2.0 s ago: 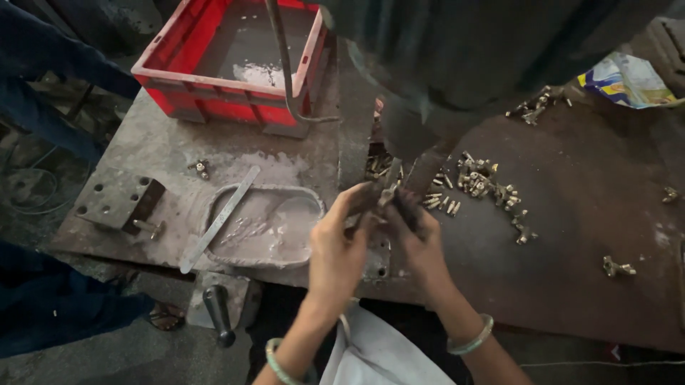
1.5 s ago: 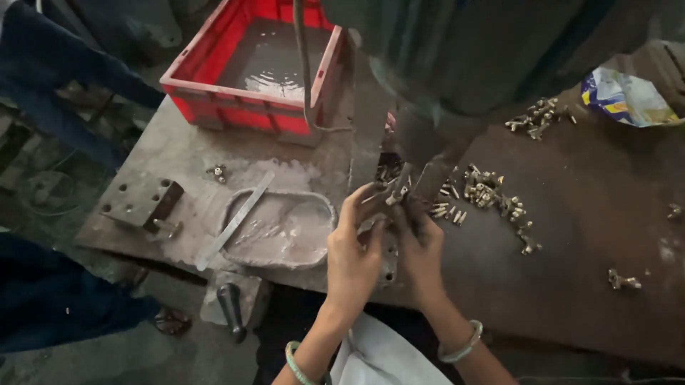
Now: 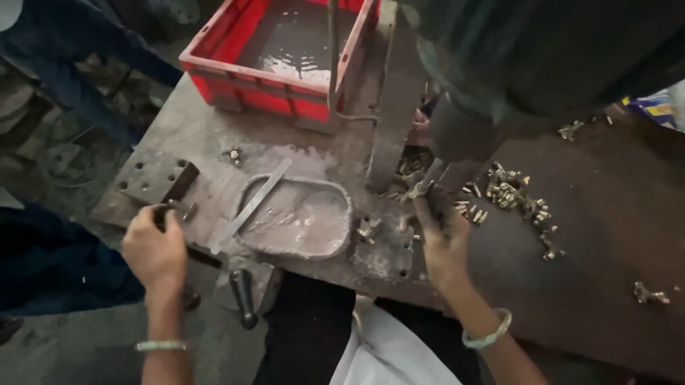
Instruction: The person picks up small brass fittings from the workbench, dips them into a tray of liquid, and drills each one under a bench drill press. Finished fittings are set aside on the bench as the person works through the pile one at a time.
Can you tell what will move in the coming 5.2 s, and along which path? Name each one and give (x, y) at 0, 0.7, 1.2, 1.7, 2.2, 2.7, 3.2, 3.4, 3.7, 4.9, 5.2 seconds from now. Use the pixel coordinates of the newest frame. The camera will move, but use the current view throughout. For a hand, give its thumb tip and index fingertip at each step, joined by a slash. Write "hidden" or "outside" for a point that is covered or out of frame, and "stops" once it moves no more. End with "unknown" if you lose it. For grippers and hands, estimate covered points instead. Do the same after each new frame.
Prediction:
dark rag: (440, 205) (429, 204) (426, 214) (423, 220) (439, 215) (437, 207) (442, 201) (438, 205) stops
left hand: (175, 211)/(164, 210) (177, 201)/(162, 211) (166, 209)/(170, 219) (376, 245)/(377, 225) (388, 245)/(380, 220) (383, 260)/(396, 231) (384, 255)/(397, 229) stops
right hand: (419, 204)/(414, 197) (408, 207)/(410, 208) (404, 205)/(400, 218) (407, 209)/(404, 216) (416, 215)/(414, 204) (410, 207)/(407, 199) (423, 201)/(416, 190) (418, 206)/(414, 194) (421, 204)/(417, 195) (417, 199)/(415, 195) (412, 203)/(408, 197)

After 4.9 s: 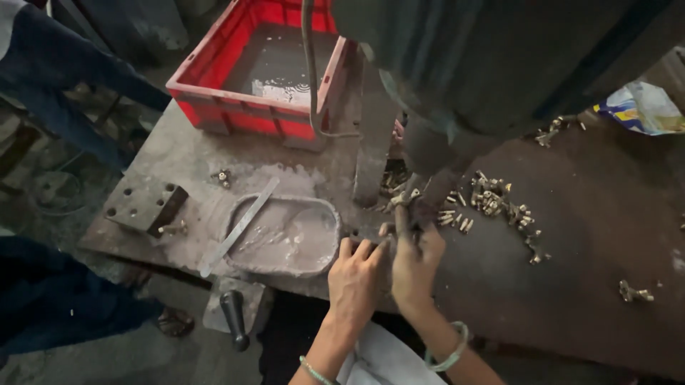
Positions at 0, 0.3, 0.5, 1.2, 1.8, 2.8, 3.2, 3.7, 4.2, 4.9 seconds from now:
brass valve fitting: (405, 198) (403, 197) (402, 196) (403, 192) (403, 193) (402, 200) (408, 200) (409, 219) (410, 238) (424, 232)
small brass pin: hidden hidden hidden hidden hidden hidden hidden hidden (371, 230) (397, 268)
dark rag: (422, 216) (421, 215) (421, 211) (418, 212) (426, 204) (425, 210) (431, 211) (429, 224) (439, 243) (456, 243)
left hand: (376, 264)/(385, 238) (373, 264)/(384, 237) (373, 268)/(384, 239) (377, 264)/(387, 237) (372, 268)/(385, 240) (376, 272)/(386, 242) (372, 260)/(363, 238) (393, 227)/(394, 197) (367, 250)/(372, 233) (391, 280)/(386, 265)
right hand: (401, 208)/(398, 204) (396, 212)/(393, 207) (407, 207)/(404, 200) (399, 208)/(397, 203) (404, 215)/(400, 209) (407, 212)/(402, 205) (410, 215)/(405, 206) (412, 232)/(407, 218) (416, 252)/(425, 247) (429, 246)/(428, 240)

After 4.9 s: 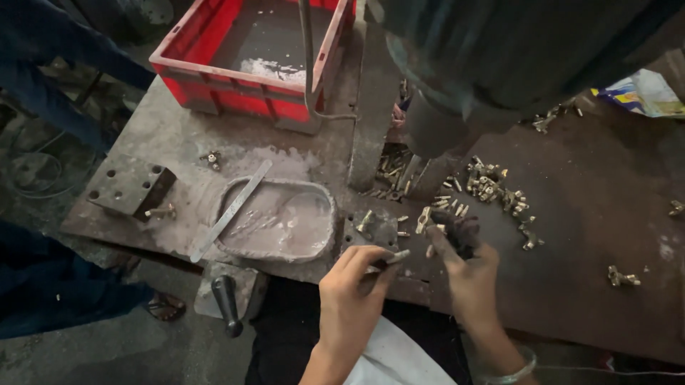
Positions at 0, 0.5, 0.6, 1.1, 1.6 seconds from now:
brass valve fitting: (425, 220) (417, 205) (423, 212) (424, 267) (403, 269)
small brass pin: (398, 257) (424, 292) (415, 289) (407, 282) (385, 257)
dark rag: (458, 232) (451, 216) (460, 223) (458, 258) (432, 268)
left hand: (392, 270)/(387, 254) (414, 308)/(408, 294) (403, 302)/(401, 286) (394, 294)/(389, 277) (389, 291)/(378, 259)
right hand: (430, 234)/(428, 229) (423, 226)/(433, 213) (431, 229)/(438, 216) (442, 284)/(443, 264) (400, 288)/(402, 273)

